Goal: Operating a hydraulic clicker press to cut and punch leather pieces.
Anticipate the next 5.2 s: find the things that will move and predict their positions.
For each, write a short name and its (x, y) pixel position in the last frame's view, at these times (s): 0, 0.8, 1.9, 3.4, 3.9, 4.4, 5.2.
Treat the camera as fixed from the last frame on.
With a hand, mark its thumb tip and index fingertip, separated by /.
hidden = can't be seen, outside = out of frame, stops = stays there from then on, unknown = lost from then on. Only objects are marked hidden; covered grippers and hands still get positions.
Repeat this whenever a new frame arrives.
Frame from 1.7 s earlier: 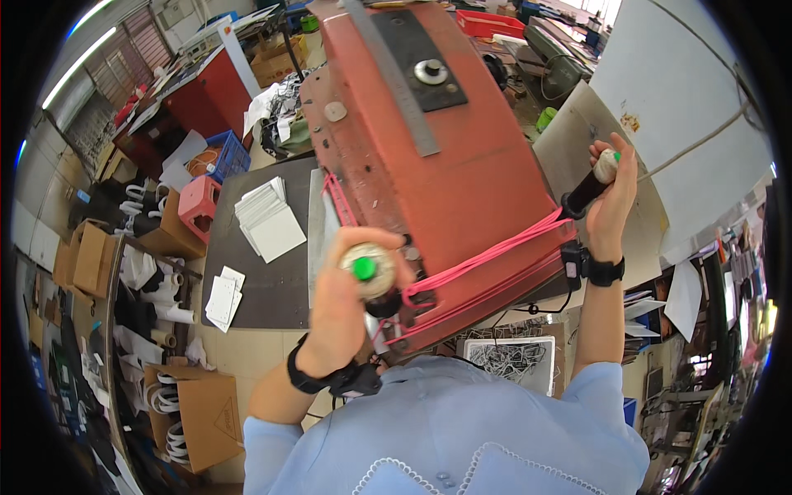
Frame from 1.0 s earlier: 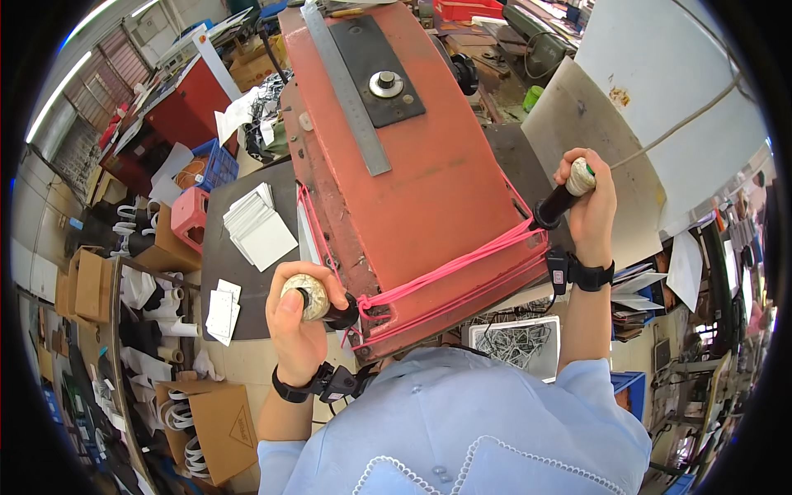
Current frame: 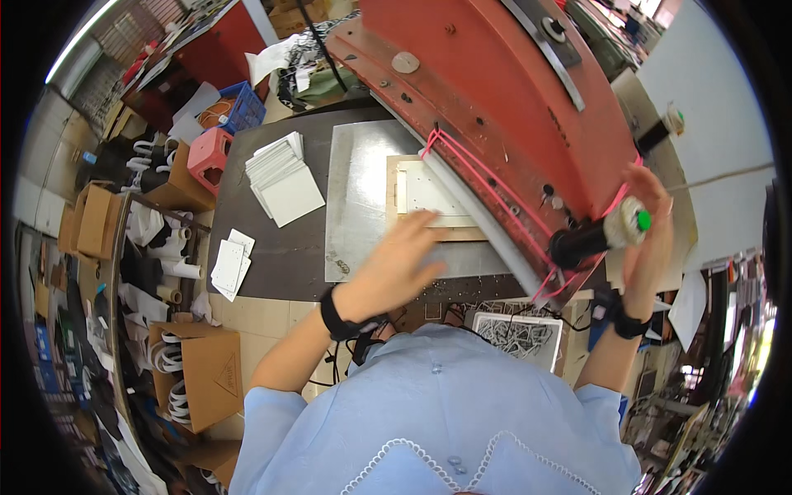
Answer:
red press swing arm: (520, 124) (522, 74) stops
white leather piece: (427, 194) (438, 193) (443, 303) (233, 268) stops
white leather piece: (293, 196) (293, 196) (293, 196) (294, 193) (297, 196) (435, 286) (440, 192)
left hand: (441, 268)/(448, 230) (415, 246)/(410, 204) (421, 291)/(426, 285) (281, 198)/(268, 193) (278, 195)/(280, 191) (420, 267)/(420, 265) (407, 206)/(407, 183)
right hand: (670, 193)/(643, 166) (467, 197)/(476, 198) (475, 252)/(469, 241) outside outside (468, 293)/(466, 291) (466, 193)/(467, 198)

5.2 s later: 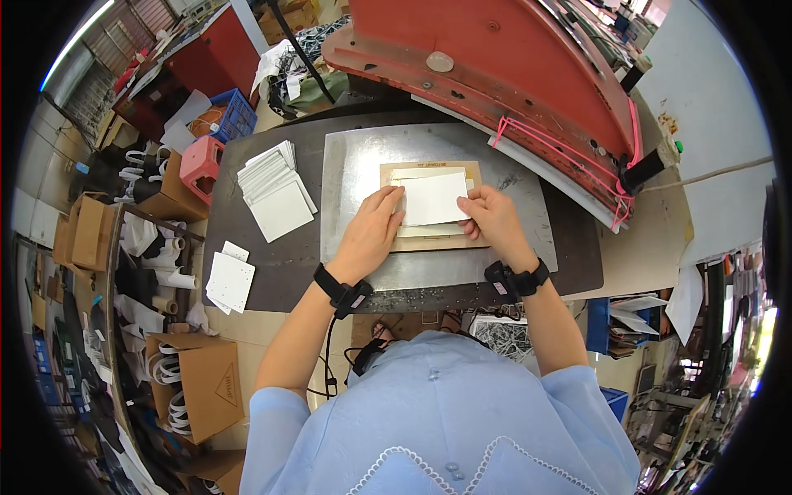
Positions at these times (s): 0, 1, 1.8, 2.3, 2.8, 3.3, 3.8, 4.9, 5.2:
red press swing arm: (515, 74) (515, 74) (518, 73) (520, 102) (465, 152) (427, 162) (430, 164) (514, 77) (518, 78)
left hand: (402, 215)/(401, 191) (407, 222)/(407, 192) (374, 252)/(380, 239) (467, 305)/(482, 284) (313, 317)/(401, 251) (236, 280)/(277, 255) (222, 289)/(289, 268) (407, 237)/(405, 213) (407, 237)/(405, 212)
right hand: (461, 200)/(462, 204) (459, 217)/(462, 197) (640, 149)/(650, 141) (608, 244)/(636, 206) (684, 167)/(657, 143) (638, 205)/(622, 193) (636, 204)/(617, 192) (634, 194)/(662, 179) (464, 207)/(475, 199)

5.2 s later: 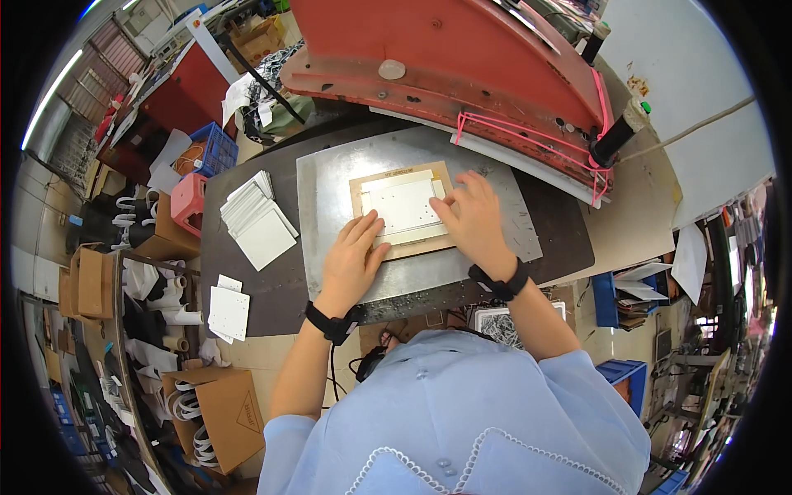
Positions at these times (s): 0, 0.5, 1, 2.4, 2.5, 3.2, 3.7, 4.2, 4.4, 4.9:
red press swing arm: (474, 68) (474, 68) (474, 68) (474, 68) (474, 68) (474, 68) (474, 68) (474, 68) (473, 68) (475, 88)
white leather piece: (405, 205) (382, 224) (232, 288) (226, 312) stops
white leather piece: (266, 239) (266, 239) (266, 239) (324, 246) (388, 265) (404, 205) stops
left hand: (386, 246)/(380, 222) (367, 226)/(345, 197) (217, 294)/(211, 284) (296, 241)/(299, 234) (362, 258)/(363, 250) (369, 230)/(370, 211) (379, 233)/(383, 207) (326, 240)/(321, 217) (348, 267)/(353, 253) (424, 303)/(433, 282)
right hand: (437, 208)/(448, 199) (417, 223)/(422, 223) (432, 228)/(429, 214) (553, 284)/(551, 272) (491, 293)/(487, 283) (437, 205)/(437, 194) (433, 215)/(436, 196) (619, 134)/(648, 131) (607, 119)/(615, 116) (572, 198)/(597, 165)

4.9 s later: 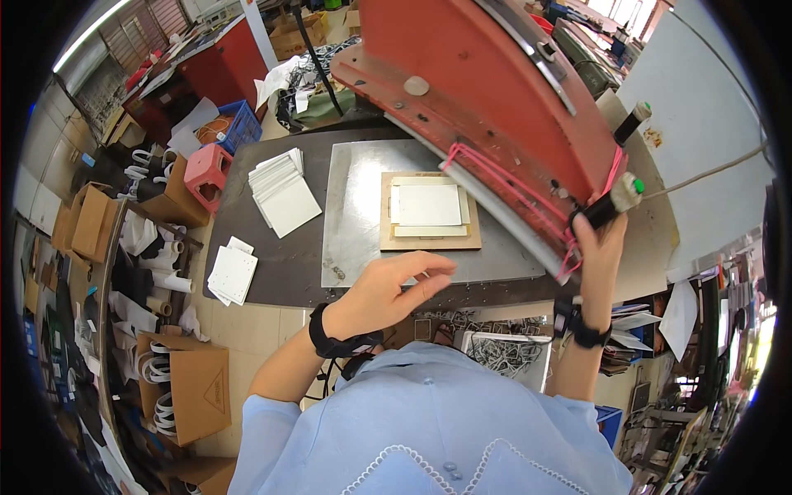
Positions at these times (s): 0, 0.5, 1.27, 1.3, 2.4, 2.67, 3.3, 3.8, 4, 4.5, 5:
red press swing arm: (510, 111) (479, 157) (412, 171) (412, 171) (495, 126) (505, 105) (507, 96) stops
white leather piece: (428, 205) (428, 205) (428, 205) (428, 205) (428, 205) (428, 205) (428, 203) (415, 228) (415, 256) (281, 262) (238, 271)
thin white leather offcut: hidden hidden hidden hidden hidden hidden hidden (424, 192) (435, 208) (490, 288) hidden
left hand: (440, 285)/(450, 268) (471, 288)/(452, 203) (244, 236)/(278, 235) (245, 236)/(279, 237) (408, 259)/(409, 227) (403, 243)/(402, 209) (402, 246)/(401, 216) (389, 232)/(381, 202) (388, 252)/(393, 231) (260, 247)/(262, 239) (283, 213)/(257, 198)
right hand: (580, 218)/(604, 194) (652, 179)/(647, 162) (590, 208)/(570, 206) (589, 209)/(569, 208) (599, 218)/(584, 190) (615, 186)/(630, 169) (452, 208)/(463, 208) (454, 224)/(449, 223) (466, 224)/(453, 222) (530, 274)/(525, 270) (534, 302)/(532, 286)

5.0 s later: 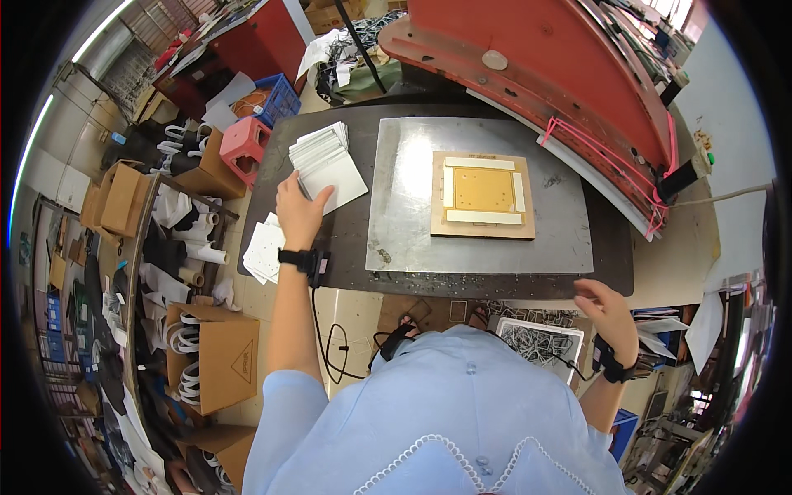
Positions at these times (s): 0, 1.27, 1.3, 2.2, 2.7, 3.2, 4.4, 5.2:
red press swing arm: (563, 77) (563, 77) (563, 77) (563, 77) (563, 77) (563, 77) (545, 123) (511, 156)
white leather piece: (337, 182) (488, 224) (492, 219) (483, 190) (481, 191) (475, 191) stops
left hand: (324, 189)/(297, 174) (447, 204)/(447, 196) (445, 201)/(445, 192) (454, 202)/(458, 185) (453, 204)/(458, 178) (424, 194)/(415, 166) (511, 268)/(520, 216) (356, 242)/(391, 222)
right hand: (580, 302)/(580, 284) (520, 226)/(516, 230) (524, 221)/(520, 226) (512, 188)/(513, 190) (510, 191)/(508, 186) (597, 172)/(608, 160) (707, 213)/(711, 200) (678, 194)/(661, 186)

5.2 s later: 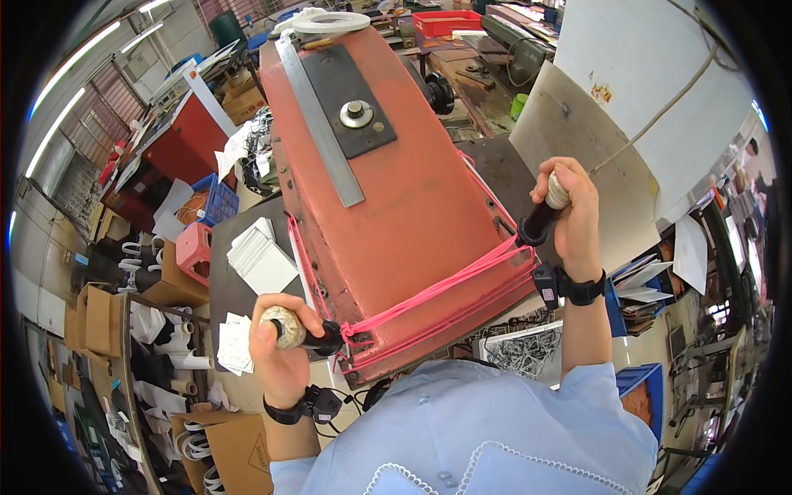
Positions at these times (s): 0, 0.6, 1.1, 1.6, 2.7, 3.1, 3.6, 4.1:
red press swing arm: (390, 208) (401, 201) (433, 160) (442, 113) (437, 109) stops
white leather piece: (392, 242) (392, 242) (392, 242) (392, 242) (383, 264) (398, 327) (252, 337) (233, 346)
thin white leather trim: hidden hidden hidden hidden hidden (404, 289) (526, 307) hidden
left hand: (265, 323)/(293, 300) (294, 339)/(322, 294) (440, 299)/(437, 259) (383, 287)/(372, 257) (364, 275)/(349, 247) (372, 323)/(373, 312) (237, 335)/(234, 324) (261, 282)/(253, 294)
right hand: (562, 166)/(542, 168) (577, 147)/(557, 148) (595, 160)/(565, 144) (567, 161)/(583, 138) (417, 257)/(415, 251) (436, 269)/(430, 261) (546, 309)/(542, 304) (478, 317)/(474, 302)

